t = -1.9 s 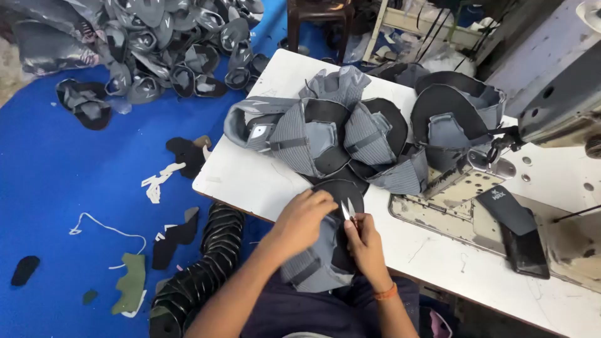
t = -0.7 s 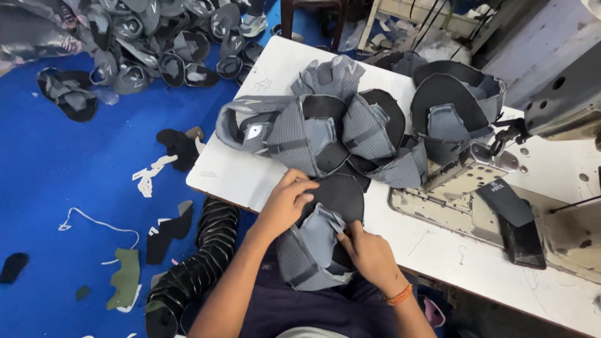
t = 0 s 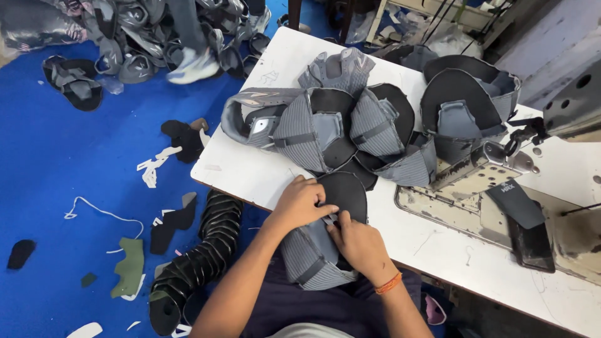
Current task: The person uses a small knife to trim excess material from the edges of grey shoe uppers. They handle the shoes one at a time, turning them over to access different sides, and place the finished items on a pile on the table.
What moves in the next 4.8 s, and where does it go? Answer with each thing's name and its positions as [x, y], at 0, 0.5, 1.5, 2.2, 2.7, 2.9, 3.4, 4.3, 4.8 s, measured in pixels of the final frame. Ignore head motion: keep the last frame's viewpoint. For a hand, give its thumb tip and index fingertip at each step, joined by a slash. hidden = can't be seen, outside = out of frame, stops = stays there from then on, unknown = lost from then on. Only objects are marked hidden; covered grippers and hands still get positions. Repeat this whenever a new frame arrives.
red-handled thread snips: [331, 221] [329, 218] [344, 221] [342, 223] [341, 223] [339, 222] [289, 226] [289, 222] [328, 246]
grey shoe upper: [321, 235] [322, 236] [323, 231] [325, 230] [325, 232] [323, 231] [330, 234] [329, 236] [345, 240]
left hand: [332, 208]/[319, 201] [325, 200]/[322, 204] [285, 205]/[281, 206] [293, 237]/[282, 196] [277, 222]/[279, 216] [271, 219]/[272, 214] [271, 217]/[272, 210] [265, 225]/[266, 215] [305, 257]/[294, 248]
right hand: [329, 226]/[345, 222] [331, 226]/[343, 226] [334, 231]/[351, 222] [334, 231]/[350, 223] [333, 231]/[349, 224] [332, 232]/[348, 225] [288, 238]/[301, 227] [290, 228]/[301, 230] [299, 252]/[313, 237]

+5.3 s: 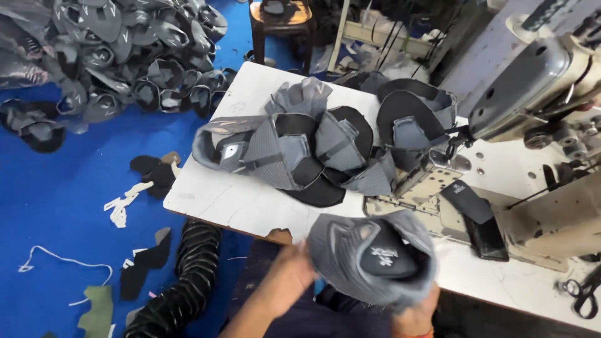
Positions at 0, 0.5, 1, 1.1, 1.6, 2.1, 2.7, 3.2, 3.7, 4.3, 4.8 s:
red-handled thread snips: [360, 250] [410, 248] [437, 273] [436, 274] [447, 268] [391, 260] [324, 251] [321, 245] [326, 243] [385, 254] hidden
grey shoe upper: [371, 258] [349, 248] [364, 245] [370, 240] [375, 239] [355, 228] [332, 212] [332, 210] [339, 215] [332, 228] [360, 247]
left hand: [299, 236]/[314, 228] [326, 258]/[337, 249] [318, 265]/[327, 241] [325, 272]/[327, 245] [307, 243]/[304, 242] [294, 219]/[296, 233] [295, 223]/[301, 230] [298, 231]/[304, 234] [306, 234]/[310, 238] [299, 227]/[304, 234] [344, 220]/[349, 212]
right hand: [387, 275]/[416, 241] [395, 255]/[393, 246] [411, 277]/[409, 253] [410, 277]/[415, 252] [425, 266]/[421, 248] [398, 246]/[399, 242] [319, 260]/[337, 245] [320, 259]/[333, 241] [324, 252]/[333, 244] [370, 252]/[378, 247] unknown

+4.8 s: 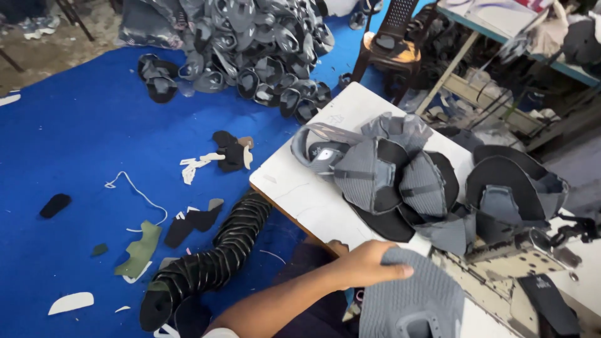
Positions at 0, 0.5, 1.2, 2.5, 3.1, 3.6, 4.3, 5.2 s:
grey shoe upper: [396, 130] [396, 130] [396, 130] [396, 130] [415, 112] [471, 130] [450, 159] outside
grey shoe upper: [317, 148] [317, 148] [323, 154] [309, 152] [330, 165] [435, 137] [491, 236] [491, 236]
grey shoe upper: [371, 175] [371, 175] [371, 175] [371, 175] [400, 184] [442, 197] [431, 268] [431, 268]
grey shoe upper: [429, 184] [429, 184] [429, 184] [429, 184] [429, 184] [499, 173] [476, 235] [476, 235]
grey shoe upper: [502, 197] [502, 197] [502, 197] [502, 197] [502, 197] [502, 197] [502, 197] [543, 168]
grey shoe upper: [537, 171] [537, 171] [537, 171] [537, 171] [537, 171] [537, 171] [537, 171] [556, 148]
left hand: [405, 263]/[407, 258] [329, 108]/[307, 83] [344, 175]/[342, 156] [399, 137]/[408, 110] [393, 125]/[409, 99] [438, 163]/[458, 120] [453, 156]/[472, 137] outside

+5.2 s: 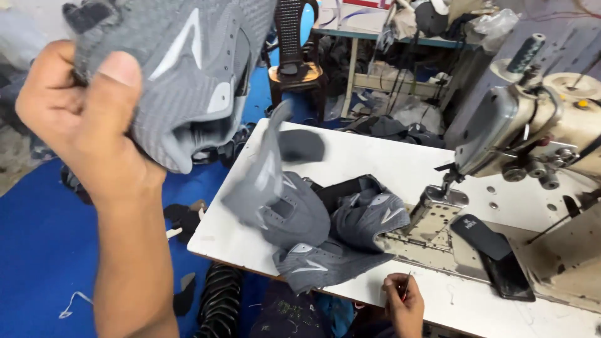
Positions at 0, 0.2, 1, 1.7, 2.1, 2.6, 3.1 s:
red-handled thread snips: [406, 287] [398, 271] [370, 208] [354, 202] [323, 158] [334, 168] [346, 159]
grey shoe upper: [178, 75] [194, 83] [151, 86] [244, 84] [269, 81] [261, 73] [239, 86]
grey shoe upper: [324, 263] [324, 263] [353, 132] stops
grey shoe upper: [368, 218] [368, 218] [379, 170] [383, 166] stops
grey shoe upper: [263, 174] [255, 198] [252, 172] [296, 227] stops
grey shoe upper: [300, 146] [195, 221] [248, 233] stops
left hand: [133, 75]/[129, 69] [150, 81]/[141, 84] [47, 75]/[79, 75] [181, 73]/[196, 80] [191, 80]/[207, 88] [187, 82]/[202, 93] [133, 119]/[165, 93]
right hand: [386, 282]/[388, 281] [326, 313]/[336, 287] [365, 211]/[369, 201] [357, 208]/[365, 199] [316, 168]/[334, 160] [326, 174]/[343, 162] [342, 165]/[348, 165]

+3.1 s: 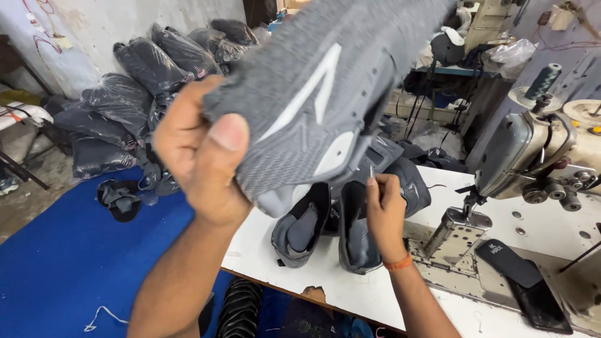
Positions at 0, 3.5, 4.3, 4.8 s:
red-handled thread snips: [373, 177] hidden [413, 282] [381, 276]
grey shoe upper: [315, 103] [377, 334] [374, 252] [372, 251]
left hand: [233, 127]/[250, 109] [369, 304]/[377, 297] [362, 273]/[365, 259] [363, 263]/[366, 261]

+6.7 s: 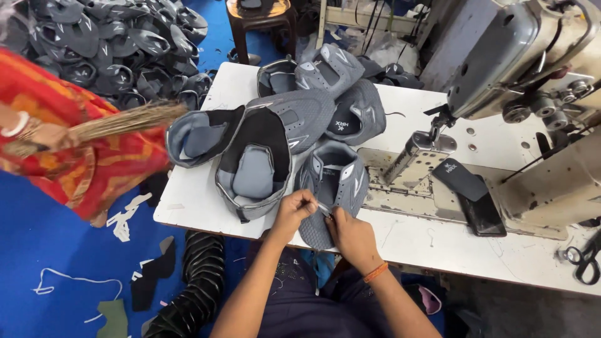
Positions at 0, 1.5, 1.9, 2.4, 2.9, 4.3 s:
red-handled thread snips: [325, 210] [389, 209] [388, 215] [354, 214] [349, 213] [338, 202]
grey shoe upper: [331, 191] [340, 210] [348, 194] [348, 189] [346, 189] [343, 186]
left hand: [317, 205]/[315, 207] [319, 194]/[325, 193] [334, 215]/[342, 208] [331, 187]/[331, 190] [324, 185]/[324, 191] [326, 194]/[322, 194]
right hand: [327, 220]/[338, 216] [373, 214]/[372, 207] [376, 205]/[385, 205] [353, 215]/[360, 207] [348, 215]/[362, 215] [338, 208]/[350, 206]

